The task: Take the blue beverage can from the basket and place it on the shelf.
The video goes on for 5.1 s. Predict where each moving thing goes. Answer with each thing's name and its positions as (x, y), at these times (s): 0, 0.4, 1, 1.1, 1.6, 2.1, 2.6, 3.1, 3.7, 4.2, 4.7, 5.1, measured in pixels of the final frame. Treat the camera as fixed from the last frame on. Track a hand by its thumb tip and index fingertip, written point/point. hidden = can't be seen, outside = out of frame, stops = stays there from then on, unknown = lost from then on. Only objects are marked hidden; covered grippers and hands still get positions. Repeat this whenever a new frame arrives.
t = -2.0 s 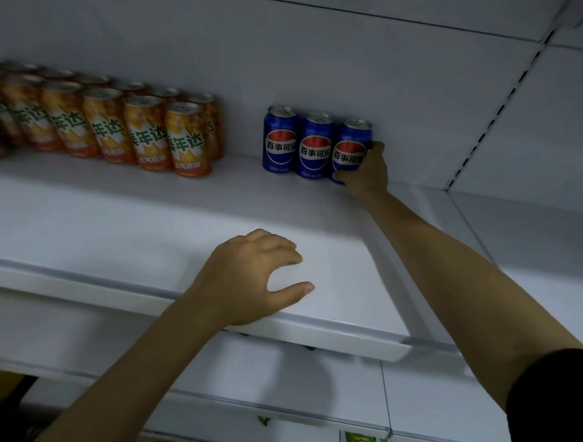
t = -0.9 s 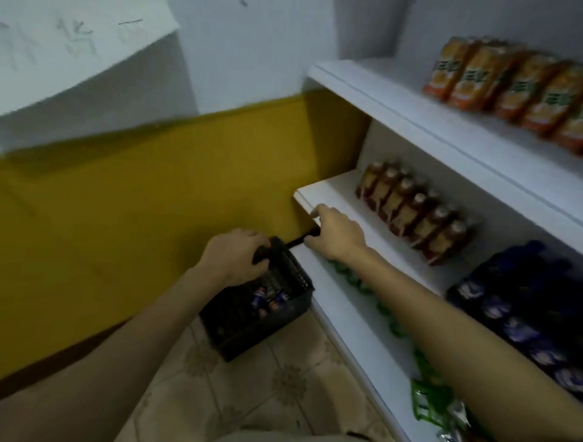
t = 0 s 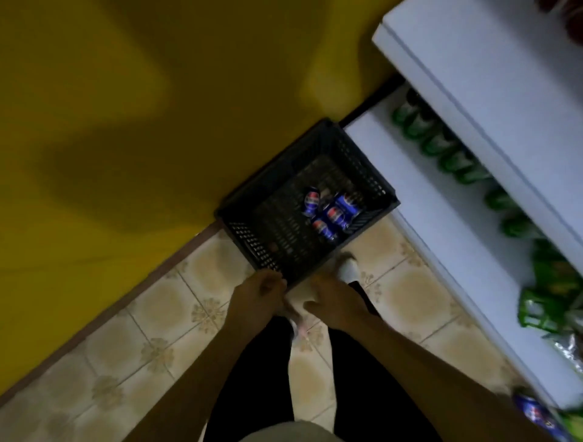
blue Pepsi can: (324, 230) (324, 230) (316, 224) (314, 224) (312, 233) (413, 337) hidden hidden hidden hidden hidden hidden
left hand: (282, 283)/(283, 282) (305, 238)/(308, 238) (312, 227)/(313, 233) (313, 221)/(312, 230) (320, 248)/(313, 242) (414, 374)/(396, 322) unknown
right hand: (304, 300)/(311, 284) (311, 236)/(317, 229) (321, 231)/(326, 222) (316, 233)/(323, 224) (305, 263)/(312, 242) (483, 302)/(417, 303) unknown

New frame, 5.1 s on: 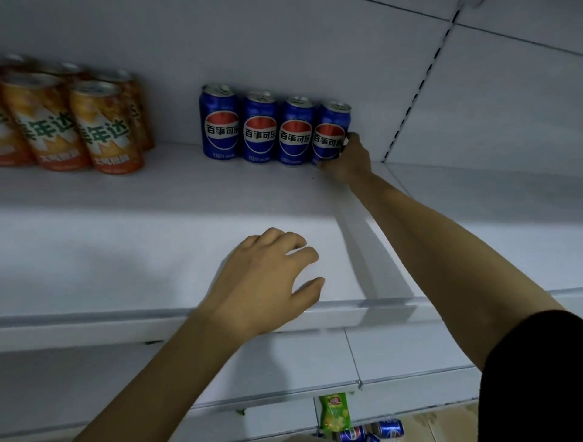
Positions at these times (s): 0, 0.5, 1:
blue Pepsi can: (331, 133) (337, 146) (337, 146)
left hand: (315, 278)/(308, 264) (303, 293)/(287, 254) outside
right hand: (314, 162)/(343, 140) (314, 274)/(331, 211) outside

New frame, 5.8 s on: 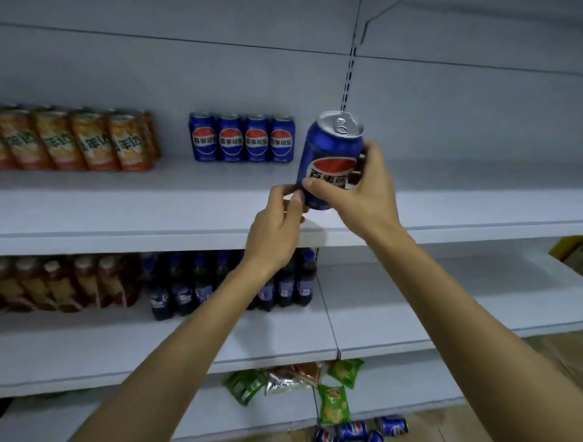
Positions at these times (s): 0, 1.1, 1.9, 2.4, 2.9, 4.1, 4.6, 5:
blue Pepsi can: (330, 160) (308, 140) stops
left hand: (302, 192)/(299, 188) (297, 210)/(287, 218) (262, 265)/(254, 240) outside outside outside outside outside
right hand: (304, 183)/(340, 147) (297, 157)/(316, 139) (296, 269)/(302, 218) outside outside outside outside outside

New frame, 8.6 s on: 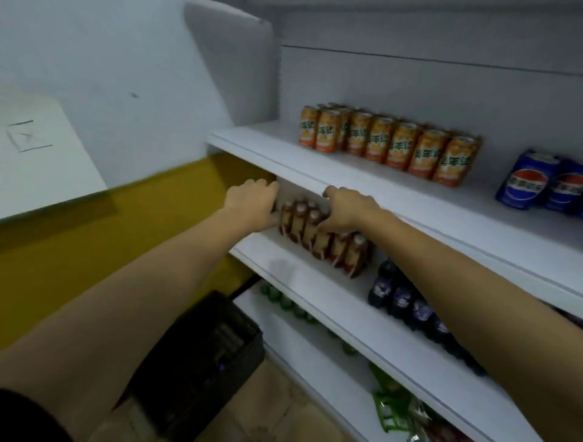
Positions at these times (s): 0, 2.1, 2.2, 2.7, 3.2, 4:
blue Pepsi can: hidden (204, 359) (198, 350) (186, 342) (166, 348) (488, 306)
left hand: (278, 217)/(274, 189) (205, 372)/(199, 367) (203, 366)/(198, 359) (184, 365)/(182, 341) (165, 392)/(183, 353) (488, 371)/(481, 292)
right hand: (318, 229)/(326, 202) (200, 357)/(205, 358) (195, 345)/(198, 348) (187, 329)/(189, 341) (154, 343)/(197, 333) (440, 335)/(531, 306)

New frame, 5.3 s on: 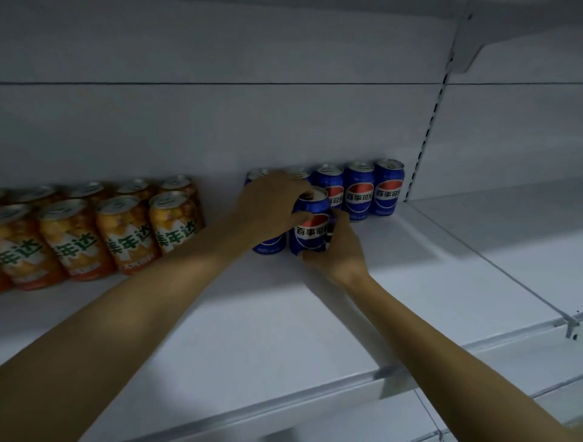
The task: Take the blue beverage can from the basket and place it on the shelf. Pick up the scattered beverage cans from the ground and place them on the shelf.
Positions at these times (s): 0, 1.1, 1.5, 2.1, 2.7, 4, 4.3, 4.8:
left hand: (313, 208)/(314, 182) outside outside outside outside outside unknown
right hand: (298, 251)/(325, 211) outside outside outside outside outside unknown

